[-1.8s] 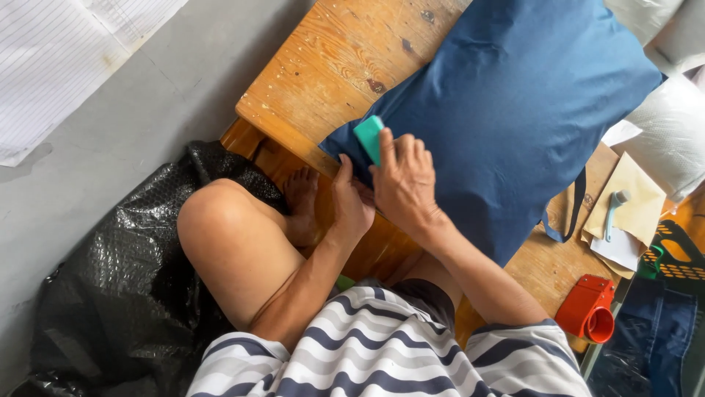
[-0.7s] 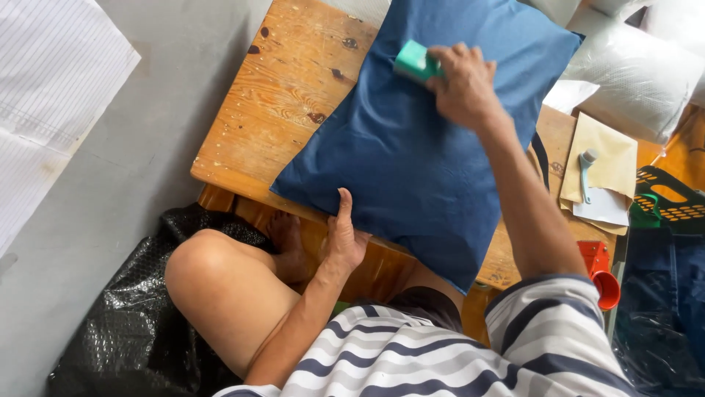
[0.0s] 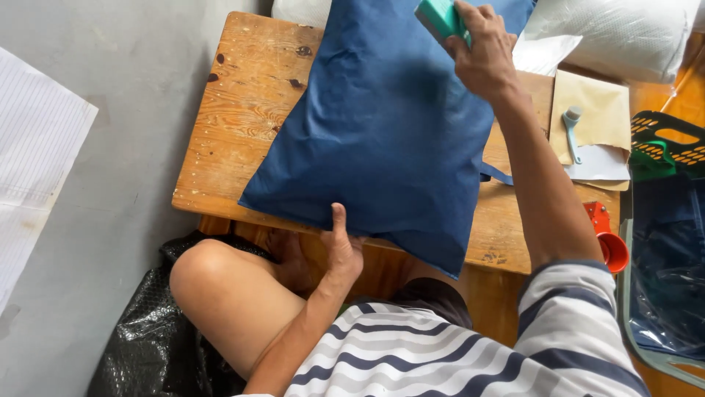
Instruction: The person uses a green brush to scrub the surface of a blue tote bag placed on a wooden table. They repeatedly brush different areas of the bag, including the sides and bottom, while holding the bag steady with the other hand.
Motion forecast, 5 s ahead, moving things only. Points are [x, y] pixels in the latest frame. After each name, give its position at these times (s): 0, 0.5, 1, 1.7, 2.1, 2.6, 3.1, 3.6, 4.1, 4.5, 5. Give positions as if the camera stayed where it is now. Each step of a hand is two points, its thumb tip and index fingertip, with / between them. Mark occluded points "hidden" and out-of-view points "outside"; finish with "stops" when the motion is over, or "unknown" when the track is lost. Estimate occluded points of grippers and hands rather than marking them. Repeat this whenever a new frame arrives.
green scrub brush: [445, 22] [409, 197] [472, 100] [446, 233] [483, 95] [447, 245] [445, 213] [431, 215] [441, 262] [417, 202] [429, 277]
blue tote bag: [388, 124] [398, 117] [403, 119] [402, 119] [399, 124] [388, 129] [383, 123] [373, 138] [366, 144] [373, 148] [375, 149]
left hand: [338, 204]/[336, 196] [365, 191]/[359, 193] [364, 195]/[358, 194] [361, 189]/[355, 191] [371, 195]/[353, 190] [354, 191]/[354, 195] [378, 190]/[367, 196] [384, 224]/[384, 223] [382, 229]/[383, 230] [387, 231]/[391, 234] [365, 214]/[380, 220]
right hand: [451, 40]/[459, 1] [416, 211]/[407, 183] [470, 119]/[483, 87] [455, 244]/[449, 221] [483, 117]/[494, 82] [448, 260]/[448, 232] [447, 227]/[445, 197] [441, 223]/[431, 207] [457, 272]/[437, 251] [417, 217]/[421, 192] [442, 288]/[425, 263]

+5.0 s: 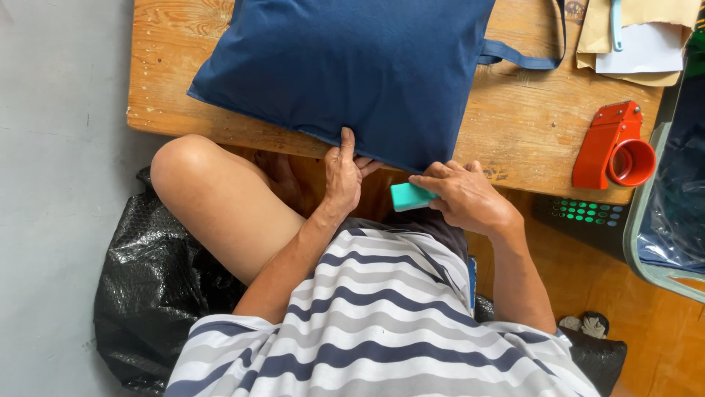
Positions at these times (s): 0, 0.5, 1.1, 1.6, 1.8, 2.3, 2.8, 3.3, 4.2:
green scrub brush: [418, 195] [377, 149] [441, 216] [455, 218] [446, 129] [431, 170] [447, 125] [393, 72] [398, 175]
blue tote bag: [355, 40] [351, 39] [352, 48] [352, 50] [351, 50] [352, 49] [354, 47] [360, 35] [382, 20]
left hand: [345, 126]/[366, 134] [340, 129]/[363, 129] [340, 129]/[364, 127] [342, 131]/[365, 127] [344, 129]/[366, 127] [340, 130]/[361, 128] [343, 129]/[366, 128] [354, 135]/[373, 146] [350, 119]/[351, 111]
right hand: [432, 206]/[413, 180] [387, 163]/[383, 135] [460, 226]/[435, 211] [475, 229]/[445, 208] [454, 149]/[456, 108] [441, 184]/[434, 158] [450, 147]/[463, 106] [402, 92]/[409, 57] [414, 186]/[397, 160]

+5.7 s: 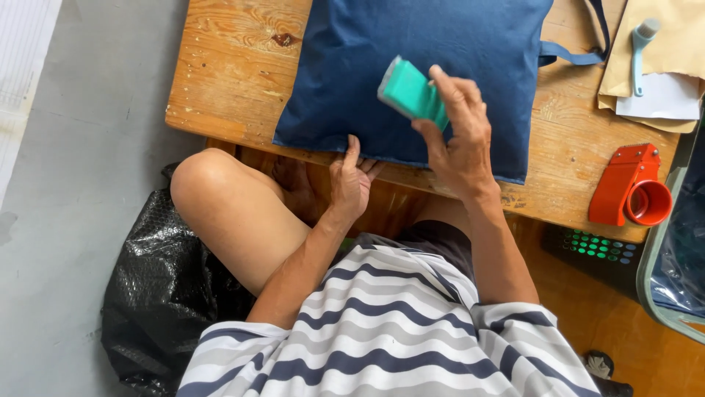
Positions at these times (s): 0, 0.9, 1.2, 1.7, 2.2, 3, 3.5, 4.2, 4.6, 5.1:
green scrub brush: [414, 94] [364, 160] [364, 164] [369, 165] [371, 165] [363, 163] [364, 164] [360, 159] [370, 78] [338, 121]
left hand: [352, 137]/[365, 133] [329, 134]/[345, 133] [366, 165]/[339, 161] [397, 95]/[389, 60] [399, 91]/[390, 60] [227, 139]/[223, 135] [277, 155]/[277, 154] [278, 148]/[279, 157] [303, 136]/[299, 137] [311, 145]/[311, 151]
right hand: [416, 116]/[437, 70] [370, 176]/[367, 149] [368, 177]/[366, 150] [372, 177]/[364, 154] [372, 178]/[368, 158] [367, 180]/[360, 147] [366, 177]/[360, 145] [362, 174]/[358, 144] [376, 99]/[386, 62] [342, 138]/[344, 111]

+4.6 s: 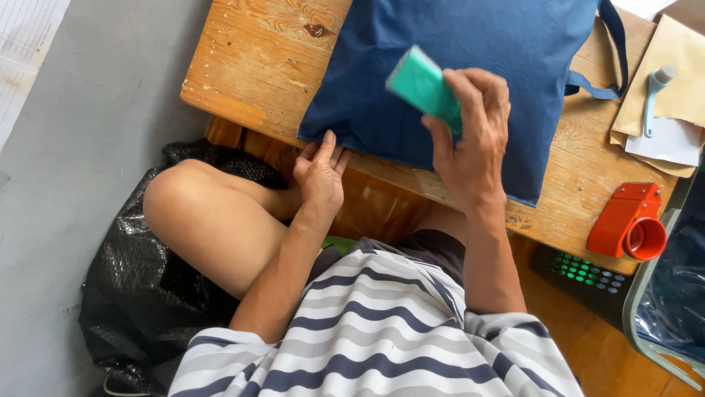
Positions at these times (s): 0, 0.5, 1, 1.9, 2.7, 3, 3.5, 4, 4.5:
green scrub brush: [425, 88] [370, 124] [391, 115] [419, 107] [411, 147] [475, 105] [411, 92] [360, 148] [357, 127]
blue tote bag: [454, 64] [450, 71] [458, 66] [450, 66] [455, 60] [485, 47] [480, 56] [472, 65] [477, 61]
left hand: [329, 133]/[322, 134] [332, 143]/[331, 149] [350, 152]/[348, 161] [336, 148]/[334, 152] [332, 135]/[319, 134] [373, 128]/[365, 129] [355, 158]/[355, 170] [350, 161]/[355, 173] [326, 153]/[329, 162]
right hand: [426, 109]/[445, 75] [372, 141]/[379, 114] [397, 131]/[403, 99] [417, 130]/[435, 94] [412, 169]/[423, 134] [468, 126]/[489, 93] [409, 113]/[426, 81] [366, 169]/[367, 135] [363, 151]/[365, 117]

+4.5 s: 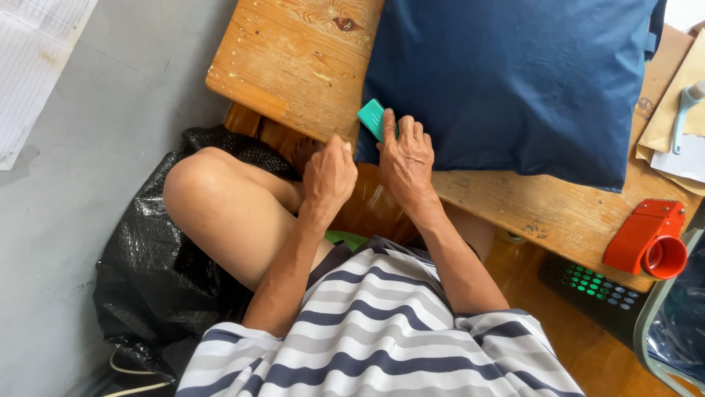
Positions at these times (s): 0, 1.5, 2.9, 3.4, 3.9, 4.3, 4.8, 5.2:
green scrub brush: [378, 121] [406, 170] [502, 157] [557, 116] [556, 162] [611, 133] [579, 113] [582, 149]
blue tote bag: [507, 61] [505, 73] [500, 76] [501, 65] [505, 63] stops
left hand: [345, 145]/[347, 155] [471, 88]/[511, 45] [469, 92]/[514, 51] [493, 105]/[519, 49] [489, 106]/[542, 41] [483, 104]/[550, 32] [487, 109]/[551, 38] [491, 111]/[555, 41]
right hand: [382, 146]/[388, 112] [421, 185]/[406, 158] [519, 177]/[509, 147] [525, 127]/[627, 116] [549, 161]/[592, 155] [593, 135]/[679, 124] [562, 123]/[616, 94] [568, 155]/[616, 134]

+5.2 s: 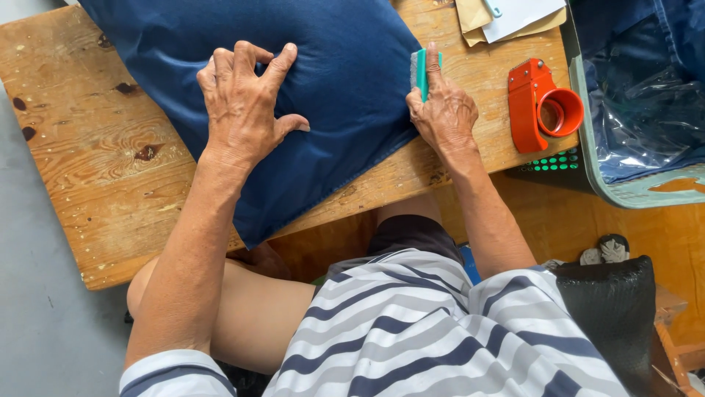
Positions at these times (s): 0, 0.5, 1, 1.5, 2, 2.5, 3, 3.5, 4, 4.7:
green scrub brush: [424, 76] [453, 80] [410, 52] [447, 108] [382, 76] [255, 135] [316, 205] [248, 201] [278, 188] [361, 104]
blue tote bag: [275, 84] [270, 86] [267, 82] [274, 79] [287, 64] [304, 82] [318, 82] [305, 76] [305, 70] [282, 82]
left hand: [309, 129]/[291, 46] [302, 128]/[281, 49] [304, 127]/[287, 48] [215, 76]/[112, 44] [209, 120]/[206, 153] [256, 158]/[258, 175] [259, 163]/[266, 175] [251, 161]/[258, 163] [250, 162]/[255, 148] [261, 158]/[261, 163]
right hand: [420, 88]/[437, 44] [446, 91]/[470, 55] [414, 59]/[422, 26] [440, 115]/[477, 74] [379, 87]/[393, 39] [278, 145]/[250, 121] [333, 214]/[311, 195] [277, 207]/[232, 190] [307, 186]/[270, 179] [372, 123]/[365, 88]

